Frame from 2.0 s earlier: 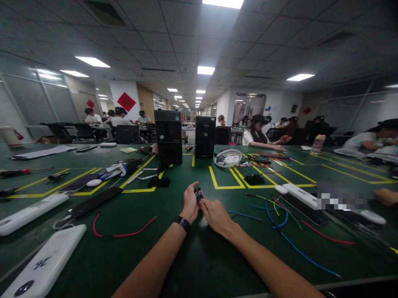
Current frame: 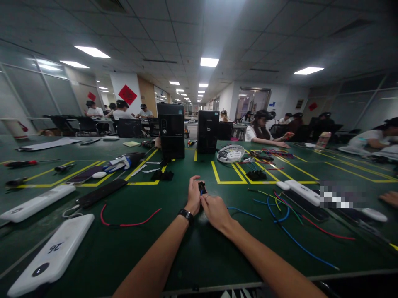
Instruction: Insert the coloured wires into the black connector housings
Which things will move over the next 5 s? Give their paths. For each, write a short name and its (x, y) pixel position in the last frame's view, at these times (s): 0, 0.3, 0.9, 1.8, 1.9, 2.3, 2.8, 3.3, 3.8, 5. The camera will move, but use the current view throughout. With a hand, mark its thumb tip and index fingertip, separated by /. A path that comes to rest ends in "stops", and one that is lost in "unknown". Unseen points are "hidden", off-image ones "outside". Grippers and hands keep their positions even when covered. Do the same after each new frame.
black connector housing: (202, 188) (201, 188) (184, 185) (199, 183) (197, 181) (185, 174) (180, 174) stops
long blue wire: (243, 211) (249, 210) (259, 209) (256, 205) (255, 204) (261, 203) (260, 205) (259, 206) (258, 206) (100, 227)
left hand: (199, 181)/(199, 177) (199, 180)/(199, 177) (184, 176)/(184, 173) (199, 184)/(198, 179) (196, 186)/(197, 178) (182, 179)/(185, 172) (175, 179)/(178, 171) (180, 176)/(183, 173) (177, 176)/(180, 174) (113, 242)/(123, 241)
right hand: (202, 198)/(201, 203) (207, 195)/(205, 201) (220, 185)/(216, 193) (215, 193)/(214, 194) (214, 194)/(213, 195) (214, 195)/(213, 196) (214, 195)/(212, 197) (214, 197)/(211, 197) (214, 197)/(211, 198) (132, 174)/(131, 178)

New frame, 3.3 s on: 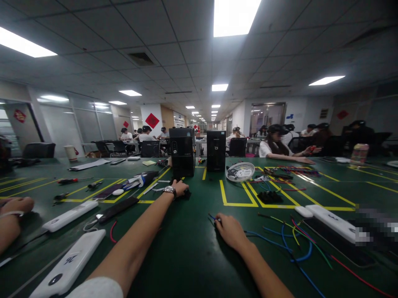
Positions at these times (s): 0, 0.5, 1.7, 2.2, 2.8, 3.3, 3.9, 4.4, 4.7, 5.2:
long blue wire: (255, 235) (253, 235) (99, 240) stops
black connector housing: (264, 197) (264, 197) (264, 197) (264, 197) (264, 197) (261, 197) (206, 204) stops
short blue wire: (286, 244) (286, 244) hidden hidden hidden hidden (226, 202) (217, 212) stops
left hand: (185, 195)/(189, 192) (183, 195)/(186, 193) (114, 261)/(123, 261) unknown
right hand: (217, 220)/(215, 221) (216, 220)/(215, 221) (141, 193)/(140, 197) (182, 208)/(178, 206) (298, 253)/(296, 253) (303, 248)/(300, 248) (229, 203)/(226, 204) (219, 216)/(219, 222) stops

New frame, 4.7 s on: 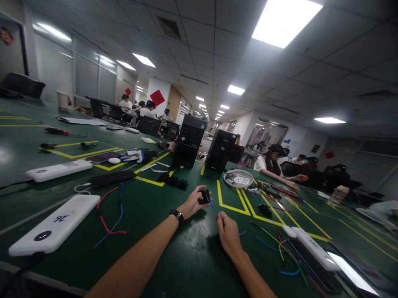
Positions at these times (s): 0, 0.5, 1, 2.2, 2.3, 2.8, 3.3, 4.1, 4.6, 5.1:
left hand: (203, 199)/(205, 187) (204, 194)/(206, 188) (201, 188)/(204, 187) (199, 186)/(201, 186) (199, 186)/(201, 186) (201, 187)/(201, 186) (202, 188)/(205, 188) (207, 192)/(207, 191) stops

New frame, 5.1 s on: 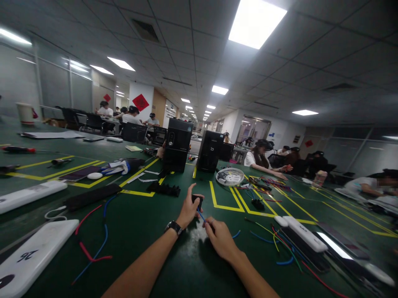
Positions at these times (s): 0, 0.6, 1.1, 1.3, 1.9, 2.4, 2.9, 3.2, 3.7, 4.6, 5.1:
black connector housing: (197, 202) (190, 203) (196, 206) (195, 207) (193, 204) (192, 207) (179, 198) (196, 212) (193, 202) (185, 192) (186, 191)
short blue wire: (205, 219) (199, 213) (238, 231) (235, 232) (230, 237) (243, 234) (199, 220) (234, 230) (175, 186) (191, 175) (192, 176)
left hand: (200, 198)/(195, 184) (189, 188)/(194, 188) (193, 196)/(194, 191) (194, 197)/(193, 193) (192, 196)/(191, 189) (192, 198)/(192, 190) (179, 189)/(179, 185) (197, 195)/(199, 201) (208, 205)/(211, 204) (212, 208)/(217, 206) (212, 208)/(216, 205)
right hand: (207, 223)/(204, 229) (199, 214)/(197, 221) (204, 213)/(201, 218) (198, 221)/(197, 224) (192, 220)/(190, 225) (201, 213)/(198, 220) (196, 223)/(194, 229) (199, 219)/(205, 205) (194, 204)/(195, 198) (185, 197)/(184, 189) (184, 197)/(184, 188)

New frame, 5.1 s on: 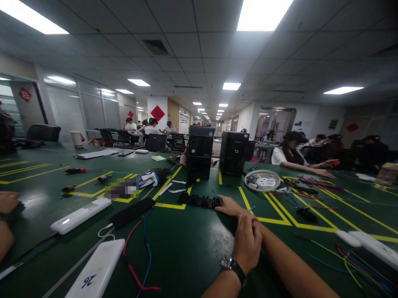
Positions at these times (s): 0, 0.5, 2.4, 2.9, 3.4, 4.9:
short blue wire: (252, 209) (252, 209) (159, 239) stops
black connector housing: (305, 214) (305, 214) (305, 214) (278, 208) (240, 231) (227, 218)
red wire: outside outside outside outside outside (268, 220)
left hand: (256, 226)/(260, 222) (256, 226)/(260, 220) (290, 272)/(289, 279) (262, 228)/(257, 222) (241, 218)/(238, 213) (226, 210)/(232, 209)

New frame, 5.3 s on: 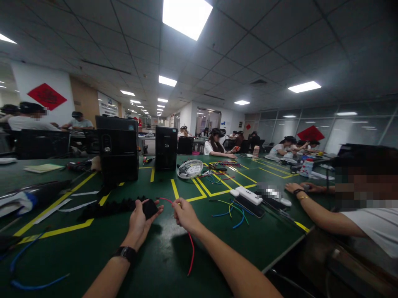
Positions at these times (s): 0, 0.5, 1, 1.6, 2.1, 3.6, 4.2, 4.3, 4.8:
red wire: (188, 233) (179, 245) (180, 218) (160, 213) (161, 214) (157, 216) (158, 221) stops
left hand: (138, 201)/(148, 200) (144, 200)/(151, 199) (140, 198)/(146, 197) (140, 196)/(146, 195) (142, 196)/(147, 195) (152, 201)/(152, 199) (152, 199)/(150, 193) (153, 198)/(149, 192) (148, 199)/(153, 197)
right hand: (172, 202)/(171, 205) (167, 208)/(164, 211) (181, 194)/(178, 189) (164, 214)/(158, 209) (164, 215)/(158, 210) (163, 216)/(157, 215) (158, 223)/(151, 219) (161, 220)/(155, 218) (161, 218)/(159, 226)

